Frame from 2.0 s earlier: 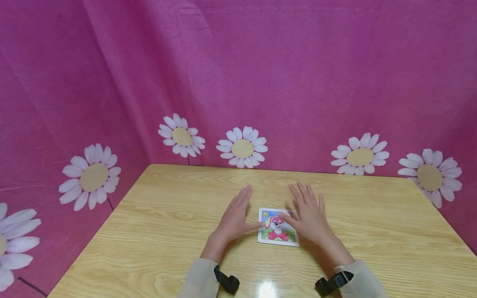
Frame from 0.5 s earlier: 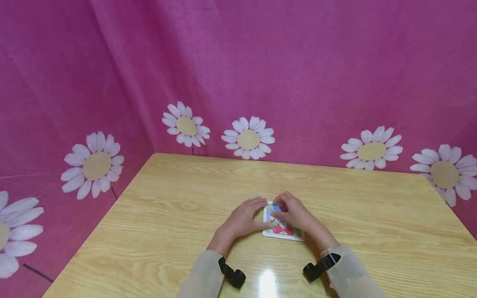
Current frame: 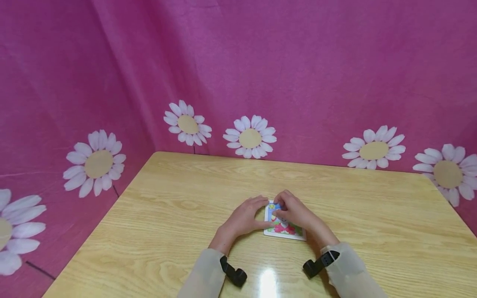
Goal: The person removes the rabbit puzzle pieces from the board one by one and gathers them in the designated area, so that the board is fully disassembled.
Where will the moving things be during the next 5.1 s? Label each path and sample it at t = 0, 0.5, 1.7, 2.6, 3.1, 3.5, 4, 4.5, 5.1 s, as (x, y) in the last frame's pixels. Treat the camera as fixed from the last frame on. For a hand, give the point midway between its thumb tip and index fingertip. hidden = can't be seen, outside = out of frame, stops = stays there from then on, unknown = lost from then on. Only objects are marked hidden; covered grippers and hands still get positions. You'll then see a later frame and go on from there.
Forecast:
blue puzzle piece with yellow sun: (273, 207) (274, 207) (274, 205) (292, 207) (304, 209) (313, 210) stops
right hand: (275, 204) (276, 204) (279, 201) (297, 204) (307, 205) (315, 205) stops

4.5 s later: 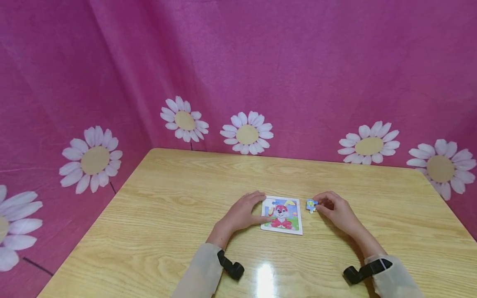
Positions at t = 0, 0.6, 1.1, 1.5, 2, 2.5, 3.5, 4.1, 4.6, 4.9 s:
right hand: (314, 200) (313, 202) (309, 199) (294, 201) (284, 201) stops

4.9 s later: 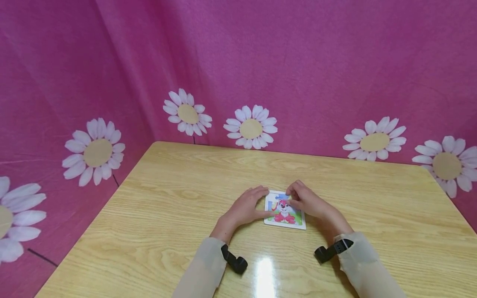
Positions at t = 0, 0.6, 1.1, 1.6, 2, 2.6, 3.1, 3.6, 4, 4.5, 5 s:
blue puzzle piece with pink patch: (282, 197) (282, 197) (283, 197) (284, 198) (283, 197) (300, 198) (316, 200) (327, 202) stops
right hand: (288, 196) (288, 194) (288, 194) (289, 195) (289, 194) (306, 195) (321, 197) (332, 198) stops

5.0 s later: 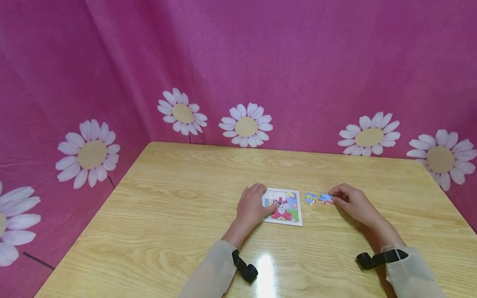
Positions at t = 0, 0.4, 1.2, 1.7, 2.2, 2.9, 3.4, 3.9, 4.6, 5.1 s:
blue puzzle piece with pale yellow patch: (291, 196) (291, 196) (291, 196) (291, 196) (291, 195) (291, 195) (297, 195) (315, 197) (330, 198) (340, 199)
right hand: (330, 195) (330, 194) (295, 195) (293, 196) (293, 194) (294, 192) (302, 190) (319, 192) (334, 193) (342, 194)

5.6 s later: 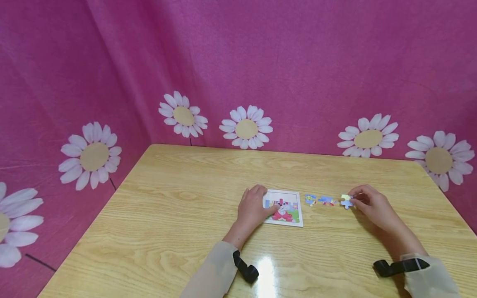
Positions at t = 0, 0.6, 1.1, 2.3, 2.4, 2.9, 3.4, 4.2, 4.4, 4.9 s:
puzzle piece with rabbit ear: (269, 203) (269, 203) (269, 203) (269, 203) (269, 203) (269, 203) (269, 203) (270, 205) (271, 204) (286, 206)
right hand: (348, 196) (347, 197) (346, 197) (296, 198) (291, 199) (277, 202) (276, 202) (276, 200) (278, 200) (293, 202)

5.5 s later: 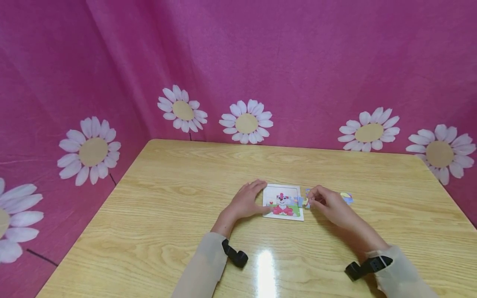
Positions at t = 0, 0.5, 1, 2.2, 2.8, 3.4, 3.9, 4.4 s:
puzzle piece with rabbit ear: (303, 202) (312, 204) (314, 204) hidden hidden hidden hidden hidden
right hand: (309, 198) (316, 200) (317, 200) (300, 199) (284, 197) (283, 196) stops

